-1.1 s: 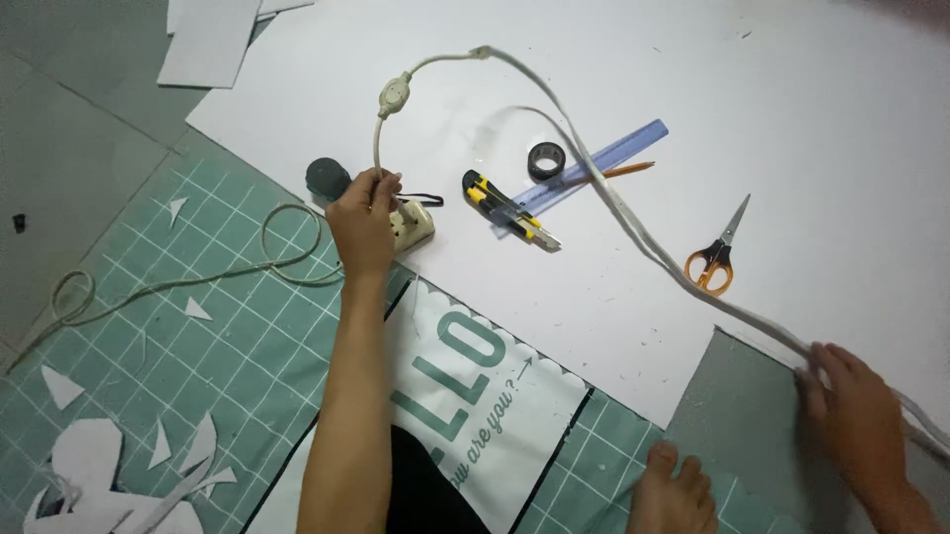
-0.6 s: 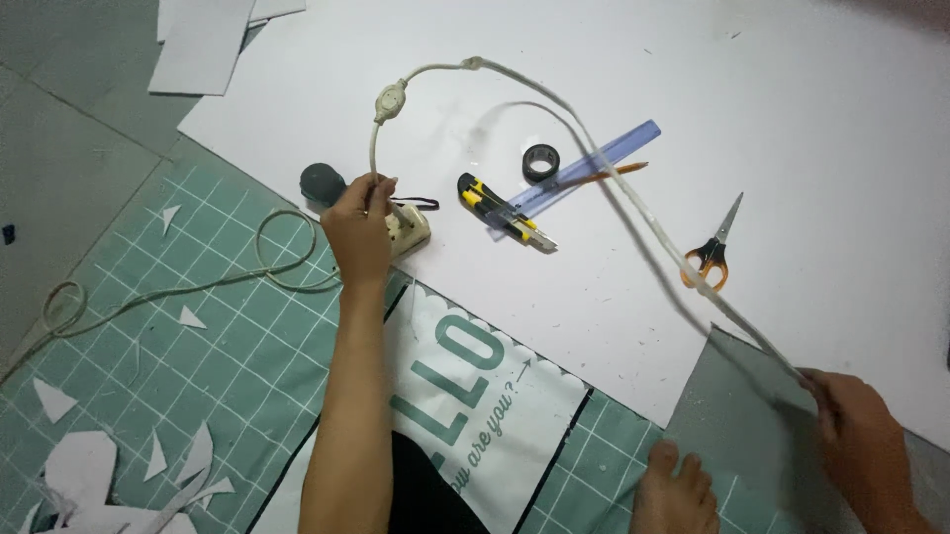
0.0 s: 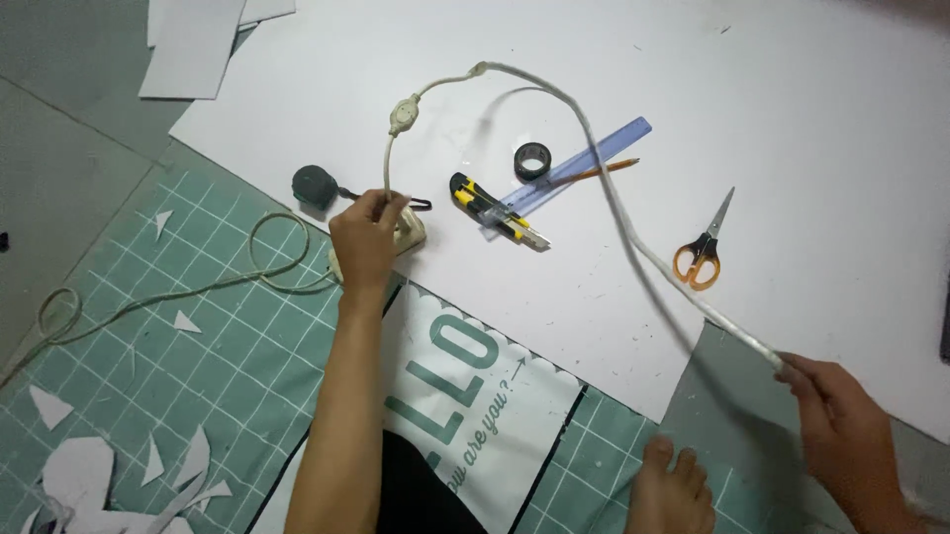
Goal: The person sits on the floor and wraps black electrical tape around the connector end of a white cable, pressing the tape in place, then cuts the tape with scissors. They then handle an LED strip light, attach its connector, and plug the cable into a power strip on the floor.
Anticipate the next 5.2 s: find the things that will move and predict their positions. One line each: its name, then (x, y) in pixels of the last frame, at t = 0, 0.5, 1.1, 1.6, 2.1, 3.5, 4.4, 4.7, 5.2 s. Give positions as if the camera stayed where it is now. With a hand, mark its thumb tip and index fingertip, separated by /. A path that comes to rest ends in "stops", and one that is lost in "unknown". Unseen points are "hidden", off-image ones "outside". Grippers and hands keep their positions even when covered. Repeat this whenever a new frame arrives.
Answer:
white power cable with plug and inline adapter: (404, 114) (410, 107) (442, 144) (436, 147) (446, 174) (848, 509) (797, 371) (762, 372) (751, 396)
white LED strip light: (635, 240) (655, 245) (641, 229) (629, 209) (606, 181) (572, 233) (571, 279) (582, 291) (595, 296)
cream power strip: (398, 236) (411, 235) (411, 268) (414, 269) (409, 278) stops
left hand: (403, 203)/(400, 197) (404, 220)/(404, 214) (427, 258)/(427, 248) (425, 259)/(427, 247) (390, 308)/(404, 297) (645, 303)/(659, 282) (665, 349)/(667, 301) (682, 372)/(691, 331) (701, 382)/(702, 349)
right hand: (798, 382)/(787, 366) (779, 400)/(791, 386) (635, 388)/(622, 349) (447, 285)/(448, 253) (560, 126)/(534, 156) (728, 367)/(692, 384) (824, 425)/(782, 364) (808, 417)/(760, 389) (801, 403)/(725, 414)

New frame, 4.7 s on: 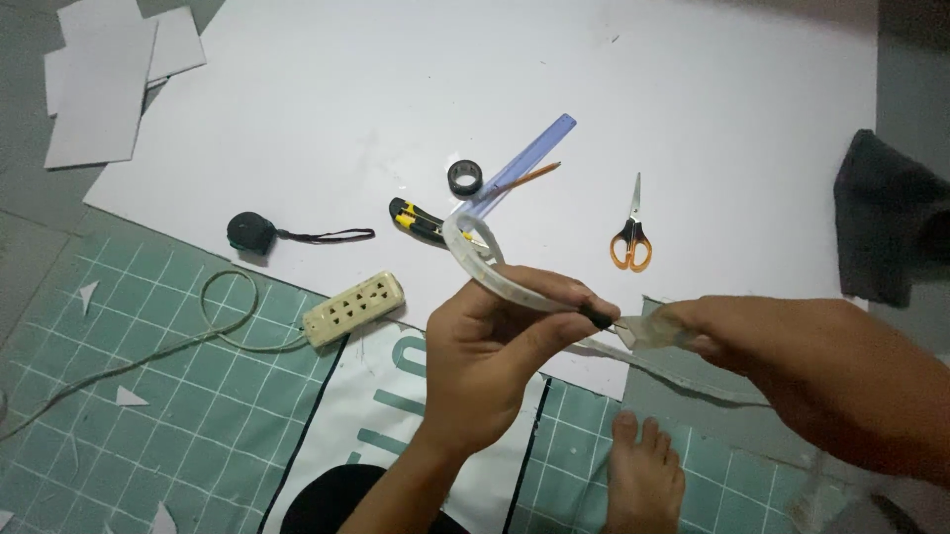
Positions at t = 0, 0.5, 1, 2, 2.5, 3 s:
white power cable with plug and inline adapter: (661, 329) (654, 350) (650, 350) (636, 334) (629, 327) (683, 282)
white LED strip light: (493, 279) (505, 282) (512, 280) (515, 269) (515, 272) (572, 193)
left hand: (580, 330)/(580, 295) (596, 335)/(593, 309) (593, 323)/(596, 309) (581, 300)/(592, 297) (578, 303)/(595, 297) (608, 350)/(631, 286)
right hand: (697, 357)/(663, 344) (688, 346)/(639, 370) (685, 341)/(647, 385) (668, 327)/(662, 388) (659, 327)/(627, 366) (705, 214)/(654, 260)

